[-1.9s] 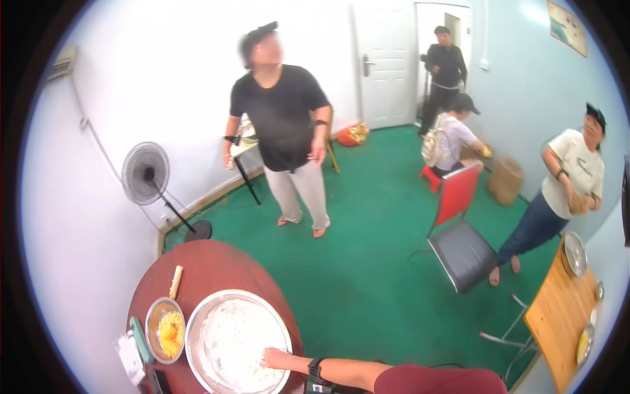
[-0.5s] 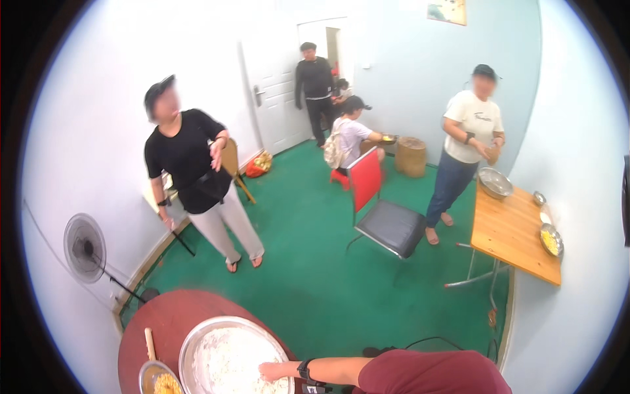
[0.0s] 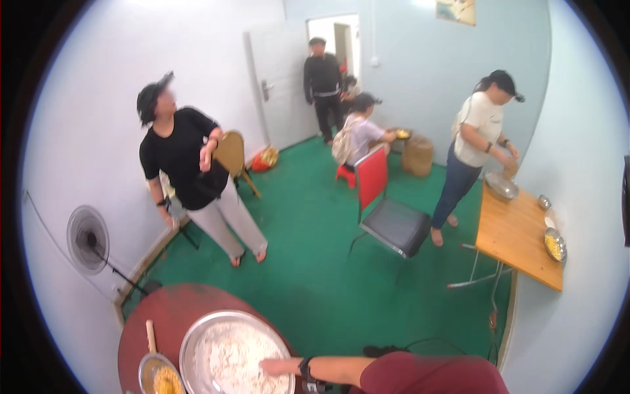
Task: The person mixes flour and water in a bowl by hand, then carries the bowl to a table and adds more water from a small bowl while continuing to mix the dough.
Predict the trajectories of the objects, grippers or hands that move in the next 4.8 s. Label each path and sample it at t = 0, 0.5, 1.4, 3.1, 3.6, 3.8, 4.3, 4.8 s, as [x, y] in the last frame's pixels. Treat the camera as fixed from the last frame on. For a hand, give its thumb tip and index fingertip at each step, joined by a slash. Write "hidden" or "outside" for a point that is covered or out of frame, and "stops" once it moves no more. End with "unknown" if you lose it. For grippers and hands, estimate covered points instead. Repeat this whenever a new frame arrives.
large steel mixing bowl: [237, 359] [235, 371] [239, 375] [242, 373] [237, 367] stops
crumbly flour dough: [241, 361] [242, 372] [245, 374] stops
right hand: [267, 367]/[267, 368] [258, 377]/[264, 374] [282, 380]/[273, 370] [264, 385]/[256, 384] [261, 384]/[251, 384] [266, 381]/[249, 381] [276, 385]/[267, 390] [265, 386]/[263, 387]

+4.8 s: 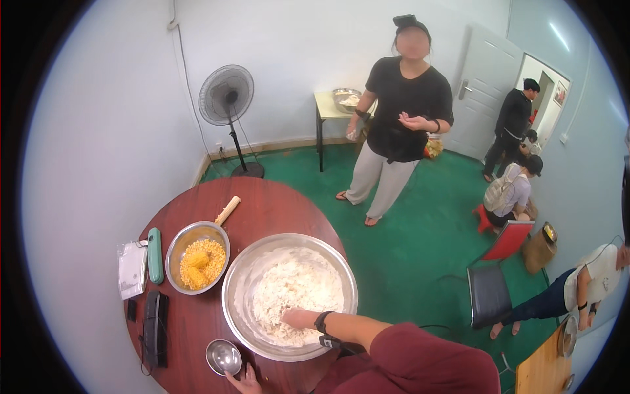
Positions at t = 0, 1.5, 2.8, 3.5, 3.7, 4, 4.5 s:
crumbly flour dough: [294, 299] [302, 297] [294, 299] [299, 283] [299, 284] [297, 287] [302, 291]
left hand: [241, 369]/[231, 364] [314, 353]/[313, 339] [219, 344]/[221, 333] [336, 320]/[348, 294] [346, 321]/[355, 300] [330, 325]/[334, 310] [333, 328]/[337, 316]
right hand: [293, 322]/[290, 321] [303, 320]/[303, 318] [294, 324]/[291, 320] [282, 319]/[281, 307] [282, 317]/[282, 308] [282, 317]/[282, 313] [293, 324]/[291, 321]

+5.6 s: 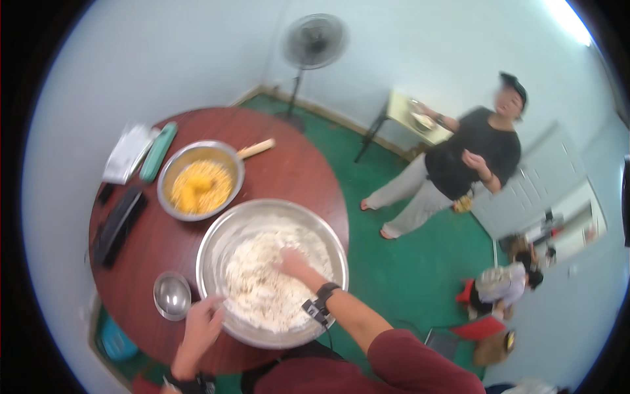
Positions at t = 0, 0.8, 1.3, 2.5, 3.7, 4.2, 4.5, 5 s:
small steel bowl: [172, 295] [176, 295] [165, 301] [171, 277] [242, 278] [225, 273] [177, 278] [163, 300]
crumbly flour dough: [276, 278] [280, 276] [257, 243] [274, 276] [282, 275] [277, 277] [273, 277] [267, 280]
left hand: [222, 307]/[225, 297] [162, 310]/[174, 311] [163, 310]/[168, 309] [159, 287]/[160, 276] [228, 282]/[220, 270] [210, 280]/[209, 270] [170, 293]/[175, 285] [164, 313]/[167, 306]
right hand: [274, 261]/[284, 248] [260, 300]/[256, 279] [256, 335]/[242, 297] [279, 292]/[281, 285] [287, 316]/[285, 313] [283, 309]/[283, 302] [285, 261]/[290, 250] [269, 269]/[274, 258]

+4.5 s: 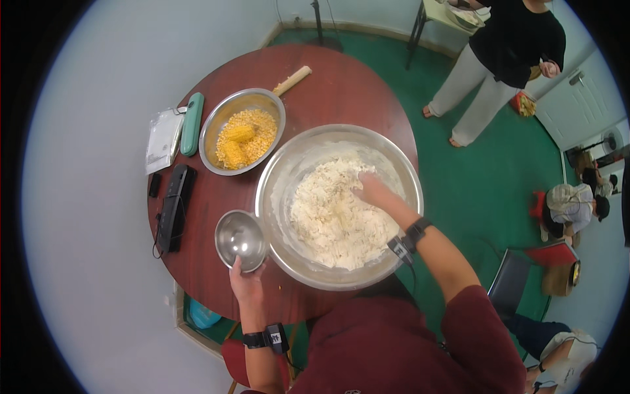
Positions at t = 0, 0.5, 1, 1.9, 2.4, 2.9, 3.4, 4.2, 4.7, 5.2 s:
small steel bowl: [241, 241] [237, 266] [239, 251] [239, 256] stops
large steel mixing bowl: [339, 207] [339, 207] [339, 207] [340, 206] [340, 207] [340, 207] [339, 205] [341, 204] [348, 208] [353, 218]
left hand: [238, 258]/[243, 248] [241, 278]/[243, 270] [243, 264]/[245, 260] [281, 241]/[272, 233] [280, 241]/[271, 233] [280, 240]/[272, 232] [278, 239]/[270, 232] [282, 239]/[272, 230] [286, 238]/[278, 226] [282, 233]/[275, 221]
right hand: [351, 191]/[354, 179] [337, 204]/[340, 192] [349, 231]/[349, 227] [322, 209]/[325, 198] [346, 240]/[346, 238] [338, 235]/[338, 233] [345, 248]/[346, 246] [350, 241]/[348, 235] [349, 240]/[350, 226] [335, 258]/[335, 253]

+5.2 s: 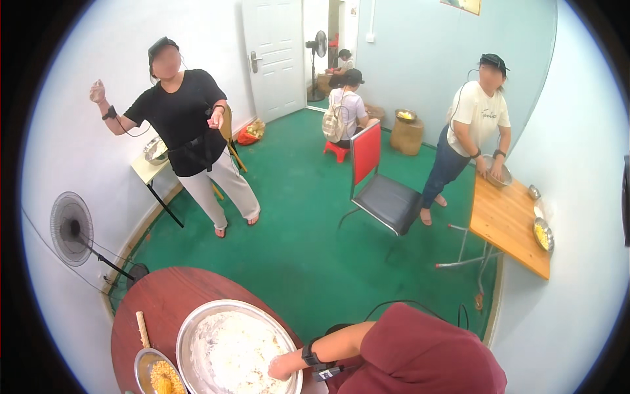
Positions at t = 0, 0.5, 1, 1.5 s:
large steel mixing bowl: [239, 353] [244, 367] [245, 367] [246, 361]
crumbly flour dough: [246, 355] [249, 364] [252, 366] [250, 360]
right hand: [286, 373]/[282, 372] [283, 355]/[281, 358] [291, 368]/[284, 363] [269, 349]/[263, 343]

